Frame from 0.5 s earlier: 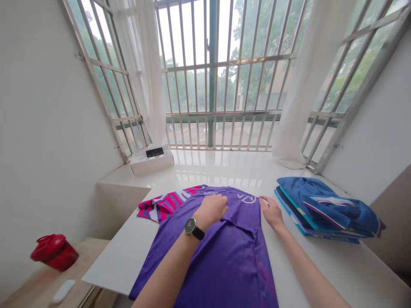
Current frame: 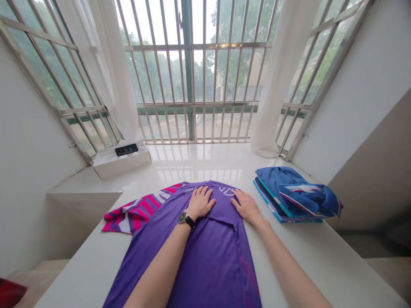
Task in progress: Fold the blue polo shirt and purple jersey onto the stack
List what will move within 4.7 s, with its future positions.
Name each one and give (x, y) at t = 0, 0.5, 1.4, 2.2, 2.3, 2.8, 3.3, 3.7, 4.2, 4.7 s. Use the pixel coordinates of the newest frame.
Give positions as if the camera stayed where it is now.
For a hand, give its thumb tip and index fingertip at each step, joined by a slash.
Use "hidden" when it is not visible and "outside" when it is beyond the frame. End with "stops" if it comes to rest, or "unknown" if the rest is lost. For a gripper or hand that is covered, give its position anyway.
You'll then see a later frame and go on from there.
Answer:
purple jersey with pink striped sleeve: (200, 246) (192, 249) (194, 245) (195, 244) (195, 243) (194, 244) (195, 249) (197, 252) (197, 249) (197, 238)
left hand: (215, 199)/(213, 190) (211, 211)/(208, 197) (116, 209)/(119, 204) (125, 214)/(117, 216) (124, 214)/(118, 215) (121, 215)/(111, 218) (117, 208)/(119, 212) (174, 203)/(173, 191) (154, 217)/(159, 208) (173, 197)/(175, 193)
right hand: (231, 199)/(232, 192) (227, 199)/(230, 190) (218, 211)/(221, 197) (218, 212)/(221, 199) unknown

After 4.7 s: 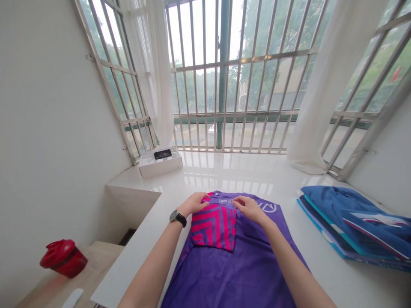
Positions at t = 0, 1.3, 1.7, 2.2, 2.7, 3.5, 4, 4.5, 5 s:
left hand: (208, 204)/(210, 200) (205, 201)/(205, 203) (204, 200)/(204, 202) (205, 200)/(204, 202) (200, 200)/(201, 201) (202, 197)/(200, 199) (201, 197)/(200, 199) (198, 196)/(197, 198) (199, 198)/(201, 198)
right hand: (234, 202)/(233, 205) (226, 204)/(228, 207) (223, 207)/(229, 210) (232, 203)/(233, 203) (229, 208)/(227, 205) (233, 201)/(233, 202) (233, 203)/(235, 201) (229, 205)/(230, 203) (228, 207)/(229, 205)

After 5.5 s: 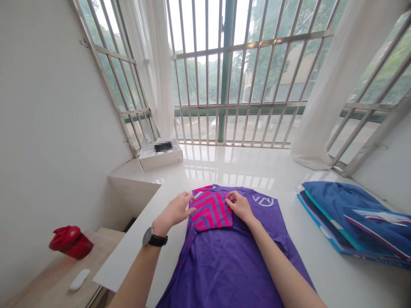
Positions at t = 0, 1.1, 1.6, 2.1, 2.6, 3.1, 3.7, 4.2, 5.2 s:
purple jersey with pink striped sleeve: (233, 242) (231, 244) (231, 244) (234, 255) (233, 256) (231, 245) (231, 250) stops
left hand: (195, 209)/(196, 203) (197, 195)/(198, 193) (196, 192)/(198, 191) (241, 223)/(241, 222) (217, 200)/(217, 198) (216, 206)/(213, 194) (235, 215)/(235, 210) (243, 220)/(242, 221) (241, 223)/(241, 224)
right hand: (227, 199)/(228, 198) (227, 201)/(228, 198) (230, 194)/(230, 197) (275, 180)/(270, 181) (270, 219)/(264, 217) (245, 214)/(247, 201) (266, 214)/(261, 210) (275, 239)/(273, 235) (279, 238)/(274, 237)

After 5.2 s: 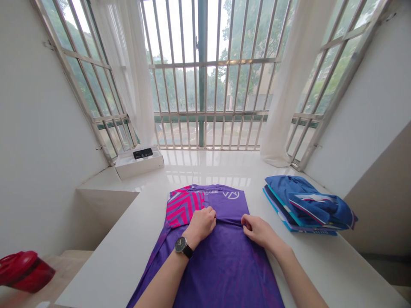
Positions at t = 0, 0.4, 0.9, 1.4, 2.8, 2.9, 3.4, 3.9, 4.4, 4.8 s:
purple jersey with pink striped sleeve: (208, 243) (208, 245) (208, 247) (211, 249) (208, 235) (209, 233) stops
left hand: (215, 219)/(215, 220) (214, 219)/(214, 220) (213, 218)/(216, 216) (182, 212)/(181, 203) (185, 194)/(186, 191) (184, 194)/(184, 192) (181, 195)/(182, 193) (187, 194)/(185, 194) (195, 195)/(196, 195) (193, 195)/(198, 195)
right hand: (247, 227)/(243, 227) (245, 224)/(244, 225) (239, 220)/(237, 211) (236, 227)/(237, 210) (194, 210)/(193, 202) (195, 210)/(194, 202) (196, 208)/(195, 201) (196, 208)/(196, 201) (197, 206)/(198, 201) (198, 205)/(198, 202)

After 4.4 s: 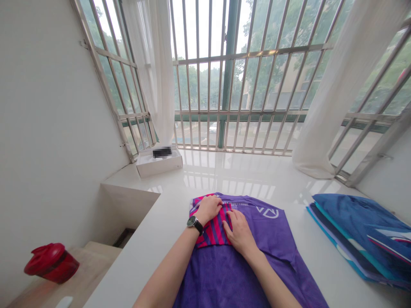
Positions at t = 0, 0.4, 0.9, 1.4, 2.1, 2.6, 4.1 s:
purple jersey with pink striped sleeve: (239, 253) (239, 254) (239, 254) (240, 254) (240, 254) (239, 267) (253, 301)
left hand: (221, 206)/(222, 205) (220, 206)/(225, 206) (203, 201)/(205, 203) (204, 200)/(203, 202) (204, 200)/(204, 197) (230, 231)/(227, 217) outside
right hand: (225, 220)/(225, 213) (226, 219)/(226, 214) (229, 218)/(227, 212) (230, 219)/(228, 208) (228, 221)/(228, 209) (242, 213)/(237, 204) outside

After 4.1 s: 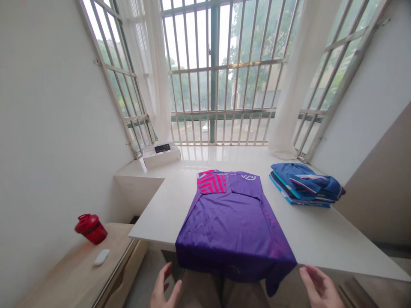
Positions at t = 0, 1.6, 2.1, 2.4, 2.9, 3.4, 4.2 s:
left hand: (179, 276)/(172, 262) (184, 298)/(184, 295) unknown
right hand: (296, 268)/(302, 267) (202, 195)/(200, 194) (202, 194)/(201, 195) (204, 193)/(202, 195) (207, 203)/(204, 201) (310, 294)/(308, 295) (293, 277)/(289, 268)

